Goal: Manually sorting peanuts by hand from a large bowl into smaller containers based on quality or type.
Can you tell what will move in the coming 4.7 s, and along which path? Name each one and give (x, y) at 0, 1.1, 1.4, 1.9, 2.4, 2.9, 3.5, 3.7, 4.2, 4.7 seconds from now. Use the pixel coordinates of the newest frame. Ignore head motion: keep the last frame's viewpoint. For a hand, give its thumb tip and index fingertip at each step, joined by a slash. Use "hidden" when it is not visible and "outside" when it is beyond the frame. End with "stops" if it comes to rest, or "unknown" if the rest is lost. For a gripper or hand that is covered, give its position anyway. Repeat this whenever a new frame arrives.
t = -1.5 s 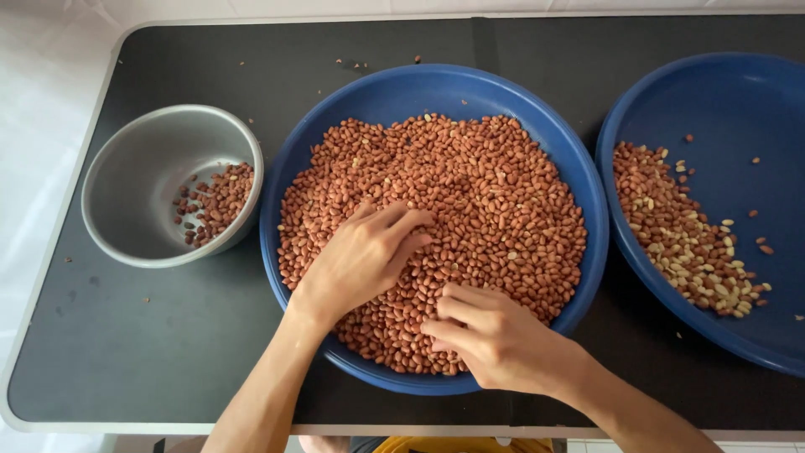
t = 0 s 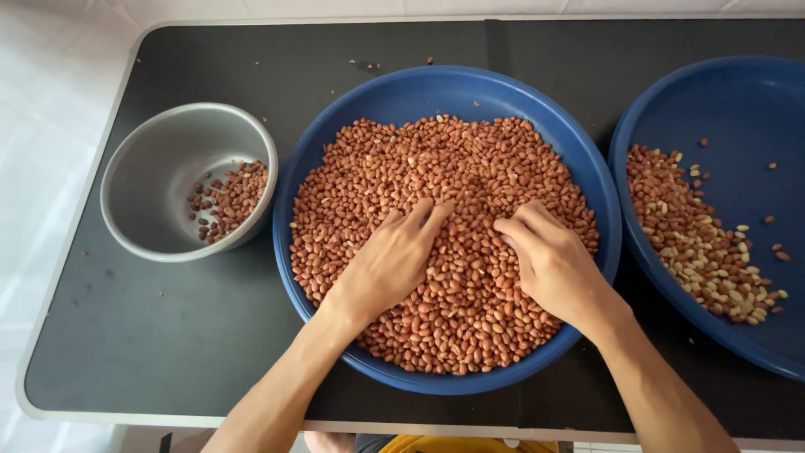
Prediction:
left hand: (412, 246)/(450, 206) (461, 252)/(474, 248) (469, 252)/(467, 244) (439, 236)/(449, 237) (440, 251)/(452, 246) (440, 269)/(453, 256) (437, 262)/(451, 254) (434, 259)/(451, 254) (452, 282)/(466, 273) (429, 241)/(465, 242)
right hand: (511, 232)/(487, 231) (513, 233)/(489, 237) (517, 231)/(500, 230) (497, 253)/(478, 255) (503, 249)/(478, 248) (520, 234)/(508, 240) (511, 239)/(498, 244) (512, 238)/(499, 241) (520, 235)/(502, 239) (612, 181)/(618, 188)

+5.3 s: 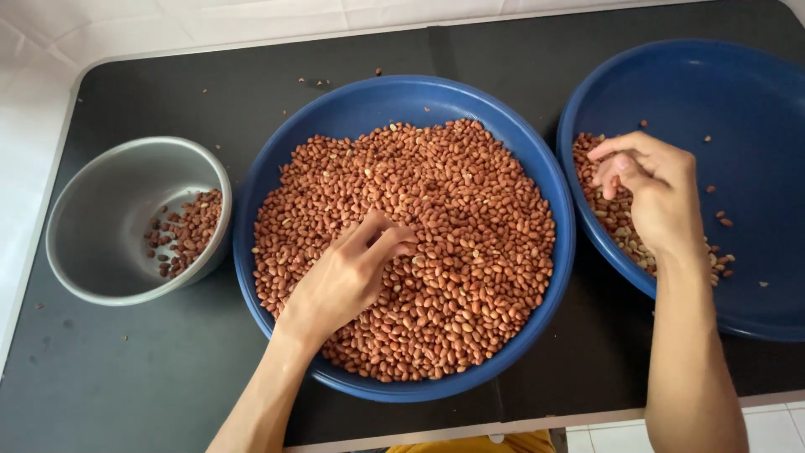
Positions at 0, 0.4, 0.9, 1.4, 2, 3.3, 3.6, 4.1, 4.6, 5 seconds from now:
reddish peanut: hidden hidden (434, 246) (450, 253) hidden hidden hidden hidden hidden hidden
pale peanut: hidden hidden hidden hidden hidden hidden hidden (436, 266) (439, 273) (607, 173)
left hand: (392, 251)/(413, 236) (404, 253)/(414, 235) (394, 257)/(433, 257) (403, 261)/(446, 260) (403, 259)/(422, 252) (432, 285)/(424, 276) (428, 272)/(430, 265) (436, 281)/(435, 260) (441, 302)/(431, 267) (409, 256)/(409, 235)
right hand: (611, 151)/(592, 156) (604, 153)/(588, 159) (445, 262)/(435, 251) (456, 249)/(451, 251) (515, 201)/(515, 199) (540, 173)/(540, 182) (584, 183)/(589, 170) (451, 267)/(433, 265) (458, 269)/(434, 275) (623, 174)/(612, 174)

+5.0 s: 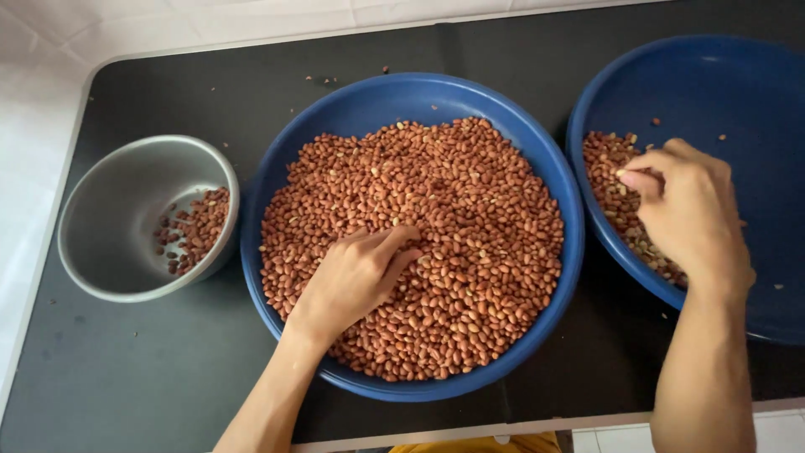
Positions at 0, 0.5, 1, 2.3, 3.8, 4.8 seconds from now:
left hand: (418, 255)/(417, 234) (415, 250)/(409, 250) (422, 264)/(425, 255) (422, 272)/(408, 278) (418, 300)/(432, 280) (387, 311)/(413, 293)
right hand: (637, 174)/(625, 173) (502, 242)/(496, 234) (459, 260)/(441, 261) (593, 169)/(590, 169) (452, 296)/(444, 283) (474, 257)/(450, 256)

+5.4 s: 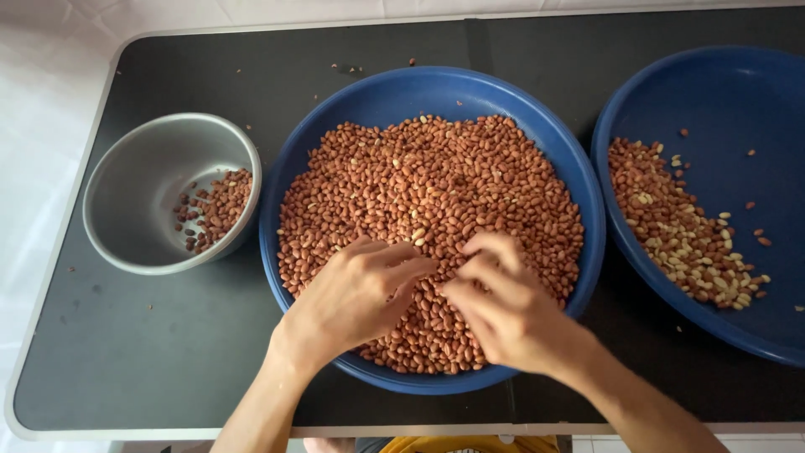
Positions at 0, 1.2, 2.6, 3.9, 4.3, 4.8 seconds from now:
left hand: (411, 283)/(437, 270) (405, 298)/(427, 283) (465, 293)/(468, 295) (418, 247)/(443, 242) (395, 243)/(434, 232) (434, 246)/(435, 244)
right hand: (463, 296)/(441, 302) (464, 274)/(453, 272) (476, 274)/(455, 271) (703, 179)/(702, 181) (701, 181)/(696, 176) (514, 223)/(502, 216)

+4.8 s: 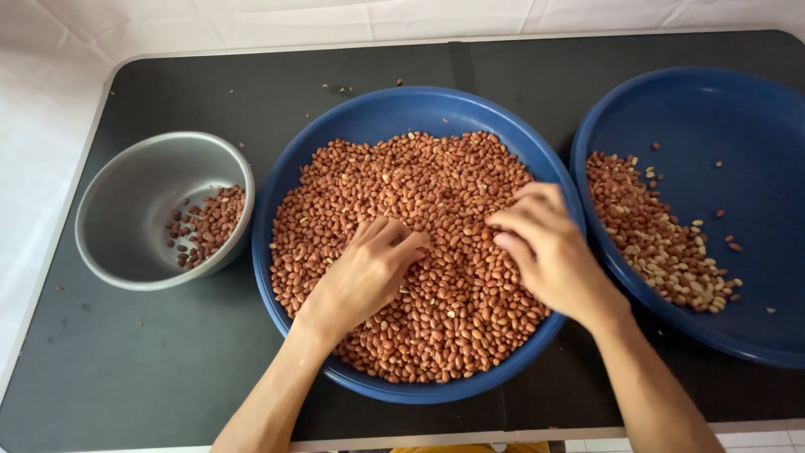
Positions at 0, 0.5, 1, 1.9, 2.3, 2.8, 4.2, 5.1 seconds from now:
left hand: (422, 257)/(423, 255) (428, 258)/(425, 252) (416, 249)/(420, 246) (392, 241)/(403, 236) (407, 251)/(415, 242) (438, 324)/(465, 303) (442, 290)/(445, 285) (398, 255)/(428, 254)
right hand: (497, 234)/(486, 227) (483, 250)/(483, 250) (606, 190)/(607, 191) (486, 296)/(480, 290) (488, 279)/(498, 290) (488, 253)/(484, 258) (475, 253)/(468, 259) (478, 253)/(462, 256)

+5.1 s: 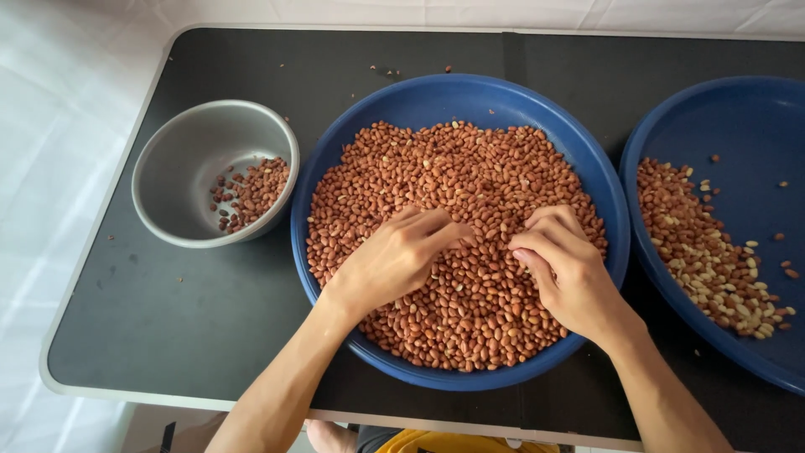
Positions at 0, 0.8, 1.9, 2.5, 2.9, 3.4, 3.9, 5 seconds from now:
dark peanut: (470, 239) (249, 162) hidden hidden hidden hidden hidden hidden
left hand: (438, 238)/(469, 241) (272, 151)/(271, 156) (391, 245)/(411, 241) (481, 271)/(491, 264) (487, 273)/(493, 266) (451, 299)/(491, 290) (498, 274)/(501, 272) (449, 260)/(490, 249)
right hand: (520, 246)/(503, 247) (519, 247)/(502, 255) (519, 245)/(511, 253) (499, 273)/(496, 258) (501, 266)/(497, 264) (695, 194)/(695, 176) (512, 262)/(516, 259) (694, 189)/(689, 183)

